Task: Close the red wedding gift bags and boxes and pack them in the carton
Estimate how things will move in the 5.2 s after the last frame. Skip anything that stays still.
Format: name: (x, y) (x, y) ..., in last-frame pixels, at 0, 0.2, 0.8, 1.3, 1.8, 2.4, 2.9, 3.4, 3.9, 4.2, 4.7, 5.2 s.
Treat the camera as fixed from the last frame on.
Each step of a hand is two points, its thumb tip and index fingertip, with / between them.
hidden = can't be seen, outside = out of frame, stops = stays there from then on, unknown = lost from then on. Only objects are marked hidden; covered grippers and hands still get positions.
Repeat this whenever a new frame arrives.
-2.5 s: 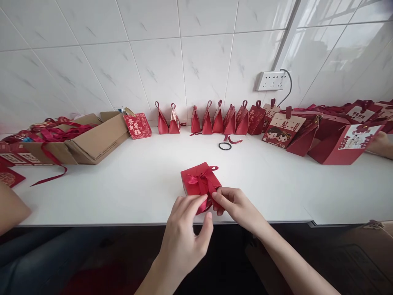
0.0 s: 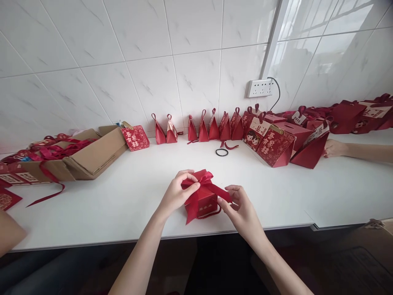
red gift box with ribbon bow: (201, 195) (201, 195) (201, 196) (199, 195) (200, 195) (200, 196) (204, 191) (231, 204) (276, 239) (306, 258) (358, 292) hidden
left hand: (198, 183)/(198, 184) (199, 183)/(197, 186) (200, 181)/(195, 179) (188, 176)/(179, 189) (184, 179)/(180, 192) (181, 182)/(184, 195) (188, 181)/(188, 189) (246, 237)/(254, 241) outside outside (264, 247)/(255, 247) outside
right hand: (220, 197)/(224, 196) (224, 205)/(219, 207) (219, 165)/(223, 181) (208, 172)/(216, 183) (216, 175)/(222, 189) (228, 173)/(222, 180) (215, 208)/(215, 166) (231, 226)/(263, 178) (262, 259)/(325, 205) (280, 270)/(363, 218) (331, 294)/outside unknown

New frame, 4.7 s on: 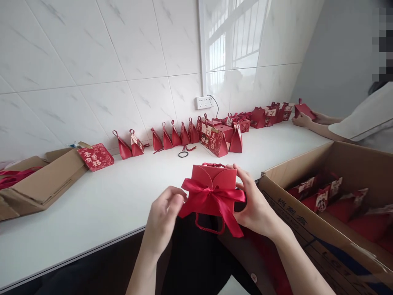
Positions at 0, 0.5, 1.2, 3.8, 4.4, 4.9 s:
red gift box with ribbon bow: (212, 193) (310, 174) (359, 177) hidden outside hidden
left hand: (180, 191)/(184, 199) (241, 247)/(237, 250) (253, 206)/(254, 213) (296, 201)/(291, 187) (296, 201)/(293, 188) (289, 202)/(286, 186)
right hand: (221, 208)/(234, 163) (313, 194)/(301, 170) (321, 206)/(388, 177) unknown

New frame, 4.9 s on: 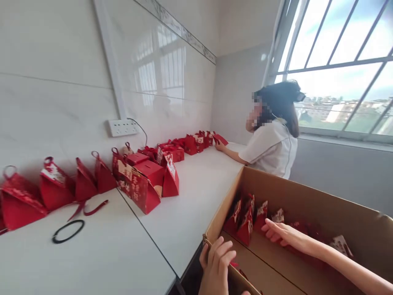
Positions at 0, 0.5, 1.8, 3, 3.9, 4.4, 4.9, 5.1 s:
left hand: (243, 287)/(234, 256) outside unknown
right hand: (265, 218)/(261, 235) (142, 281)/(143, 275) outside unknown

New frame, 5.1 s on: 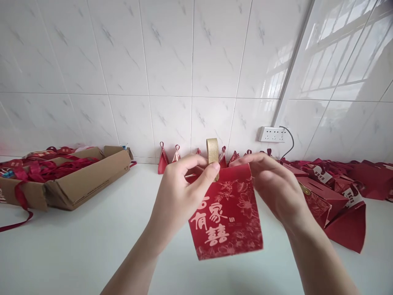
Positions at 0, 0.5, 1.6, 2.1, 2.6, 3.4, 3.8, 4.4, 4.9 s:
red floral gift bag with gold strap: (225, 211) (229, 229) (233, 233) (236, 238) (238, 240) (231, 210) (242, 164) (245, 176) (231, 199)
left hand: (218, 164)/(209, 182) (221, 164)/(215, 186) (225, 167)/(219, 186) (230, 172)/(222, 196) (229, 172)/(221, 199) (195, 143)/(204, 158) (230, 166)/(222, 147) (241, 190)/(231, 182) (228, 184)/(219, 194)
right hand: (252, 176)/(237, 171) (230, 186)/(227, 183) (231, 188)/(233, 187) (233, 186)/(239, 190) (236, 190)/(239, 186) (237, 168)/(233, 174) (244, 156)/(238, 156) (259, 151)/(247, 165) (255, 156)/(262, 187)

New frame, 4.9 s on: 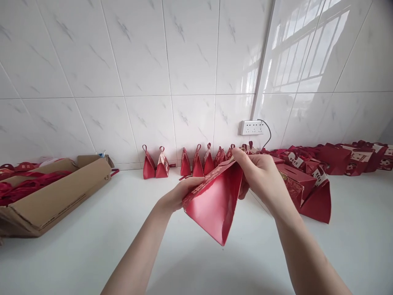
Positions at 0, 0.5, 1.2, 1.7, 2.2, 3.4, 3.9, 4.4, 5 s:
red floral gift bag with gold strap: (214, 197) (217, 182) (218, 183) (192, 184) (197, 189) hidden hidden hidden hidden
left hand: (210, 182)/(203, 194) (200, 169)/(199, 177) (196, 159)/(196, 177) (179, 157)/(175, 175) (181, 156)/(176, 175) outside outside outside (201, 218)/(203, 213)
right hand: (232, 151)/(241, 181) (226, 159)/(233, 165) (222, 163)/(236, 168) (221, 157)/(233, 173) (221, 157)/(232, 172) unknown

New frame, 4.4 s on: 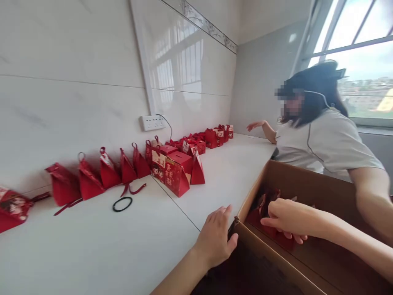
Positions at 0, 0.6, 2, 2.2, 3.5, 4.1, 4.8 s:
red floral gift bag with gold strap: (176, 177) (176, 177) (109, 291) outside outside (100, 248) (105, 239)
left hand: (230, 236)/(231, 209) (63, 277)/(74, 263) outside/(45, 270) outside/(27, 294) (1, 294)/(16, 290) (1, 284)/(39, 270) outside/(59, 261)
right hand: (260, 223)/(279, 233) (109, 246)/(118, 248) (67, 251)/(96, 246) (55, 271)/(90, 262) (65, 255)/(62, 290) (94, 230)/(78, 244) (103, 229)/(96, 235)

